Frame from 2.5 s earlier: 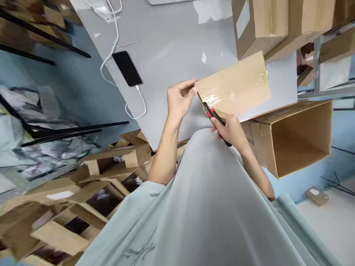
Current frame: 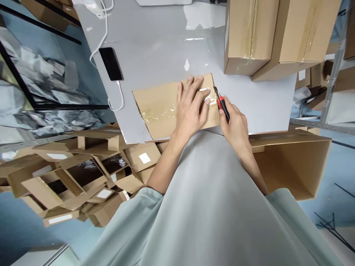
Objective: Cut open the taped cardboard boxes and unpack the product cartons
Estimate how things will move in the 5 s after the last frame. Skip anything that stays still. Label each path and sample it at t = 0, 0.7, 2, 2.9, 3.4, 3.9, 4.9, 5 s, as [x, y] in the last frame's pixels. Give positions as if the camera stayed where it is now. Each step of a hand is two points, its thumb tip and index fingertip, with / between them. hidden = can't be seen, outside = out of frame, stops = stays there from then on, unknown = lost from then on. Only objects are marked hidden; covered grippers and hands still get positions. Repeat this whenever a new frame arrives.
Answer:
taped cardboard box: [175, 107] [165, 112] [166, 110] [172, 112] [177, 111] [175, 110] [179, 109] [174, 110]
red and black utility knife: [222, 106] [218, 107] [218, 110] [219, 107] [221, 114] [239, 113] [240, 105] [237, 107]
left hand: [216, 103]/[211, 94] [214, 106]/[213, 98] [210, 100]/[213, 95] [210, 105]/[211, 97] [212, 103]/[211, 96] [153, 110]/[128, 96] [139, 103]/[147, 102] [134, 108]/[138, 102]
right hand: [220, 110]/[220, 94] [214, 112]/[221, 96] [220, 119]/[225, 105] [216, 112]/[225, 98] [222, 125]/[225, 112] [234, 109]/[234, 115] [237, 106]/[238, 106] [236, 110]/[239, 108]

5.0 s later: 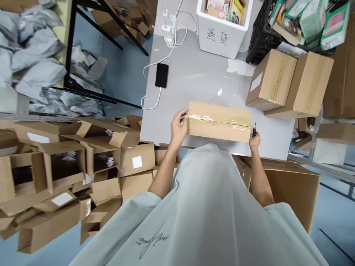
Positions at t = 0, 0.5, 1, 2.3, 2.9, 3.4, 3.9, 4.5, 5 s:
red and black utility knife: [254, 131] [248, 139] stops
pink illustrated book: hidden hidden hidden [225, 127] [228, 128] [229, 130] [241, 124] [238, 118] [235, 115]
left hand: [188, 113]/[189, 110] [207, 137]/[212, 122] [204, 140]/[209, 130] [215, 137]/[215, 134] [231, 131]/[231, 125] [223, 129]/[225, 128] [228, 121]/[215, 125] [218, 122]/[218, 114] [216, 133]/[222, 128]
right hand: [252, 133]/[253, 132] [244, 123]/[247, 114] [234, 130]/[233, 117] [232, 145]/[233, 142] [237, 147]/[236, 144] [238, 147]/[236, 145] [244, 137]/[246, 125] [245, 129]/[245, 118] [216, 138]/[228, 120]

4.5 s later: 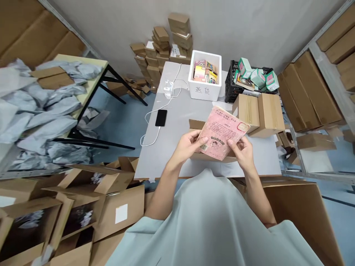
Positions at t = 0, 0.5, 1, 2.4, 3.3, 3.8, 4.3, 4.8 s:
pink illustrated book: [222, 134] [218, 130] [211, 144] [252, 146] [268, 144] [257, 147] [261, 153] [248, 149]
left hand: [209, 138]/[209, 135] [209, 146]/[213, 141] [192, 141]/[198, 141] [241, 149]/[238, 149] [259, 163]/[262, 153] [244, 149]/[237, 144] [239, 147]/[240, 147] [236, 148]/[237, 145]
right hand: [228, 140]/[228, 135] [209, 147]/[216, 136] [220, 150]/[218, 148] [260, 147]/[252, 144] [259, 155]/[253, 148] [261, 150]/[252, 146] [261, 153]/[258, 147] [260, 144]/[254, 141]

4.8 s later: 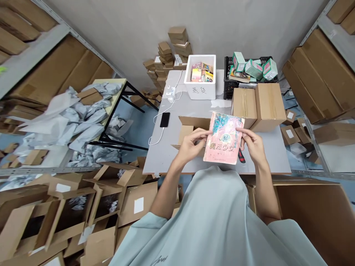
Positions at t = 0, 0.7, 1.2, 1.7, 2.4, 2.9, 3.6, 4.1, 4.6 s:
pink illustrated book: [224, 138] [224, 134] [204, 125] [198, 115] [192, 119] [213, 116] [243, 62] [249, 59] [242, 59]
left hand: [209, 138]/[213, 135] [198, 128]/[204, 132] [199, 128]/[202, 127] [180, 121]/[189, 120] [185, 133]/[188, 121] [202, 122]/[207, 118] [234, 74]/[236, 68] [241, 66]/[241, 61] unknown
right hand: [240, 133]/[235, 131] [239, 126]/[224, 133] [211, 131]/[211, 122] [201, 124]/[204, 120] [194, 124]/[198, 121] [216, 123]/[219, 120] [245, 77]/[247, 73] [249, 68]/[252, 66] [245, 72]/[249, 70]

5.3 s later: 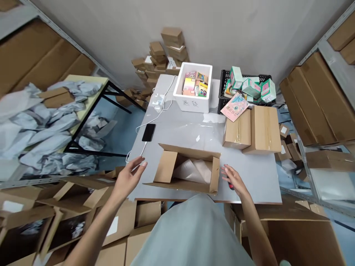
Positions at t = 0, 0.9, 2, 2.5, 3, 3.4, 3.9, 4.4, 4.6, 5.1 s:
taped cardboard box: [187, 170] [187, 170] [187, 170] [187, 170] [187, 181] [137, 213] outside outside outside outside
pink illustrated book: [235, 107] [231, 114] [225, 72] [221, 80] hidden hidden hidden hidden hidden hidden
left hand: [147, 160]/[143, 157] [225, 107]/[222, 108] [224, 94]/[228, 85] [155, 128]/[158, 128] [144, 192]/[153, 189] outside/[93, 246] outside outside outside outside
right hand: [224, 168]/[223, 165] [229, 126]/[231, 126] [229, 80]/[225, 86] [232, 160]/[230, 161] [212, 182]/[217, 173] [169, 206]/[181, 184] outside outside outside outside

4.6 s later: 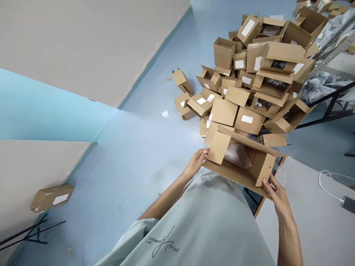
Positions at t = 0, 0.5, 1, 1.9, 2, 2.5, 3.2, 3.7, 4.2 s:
taped cardboard box: [240, 159] [218, 151] [188, 68] hidden hidden hidden hidden hidden hidden
left hand: [207, 149]/[211, 150] [187, 140]/[193, 143] [154, 64]/[163, 71] [225, 170]/[234, 167] [233, 195]/[242, 190] outside outside outside outside
right hand: [263, 178]/[264, 169] [239, 167]/[241, 161] [216, 84]/[218, 83] [228, 195]/[231, 189] [234, 226]/[235, 215] outside outside outside outside

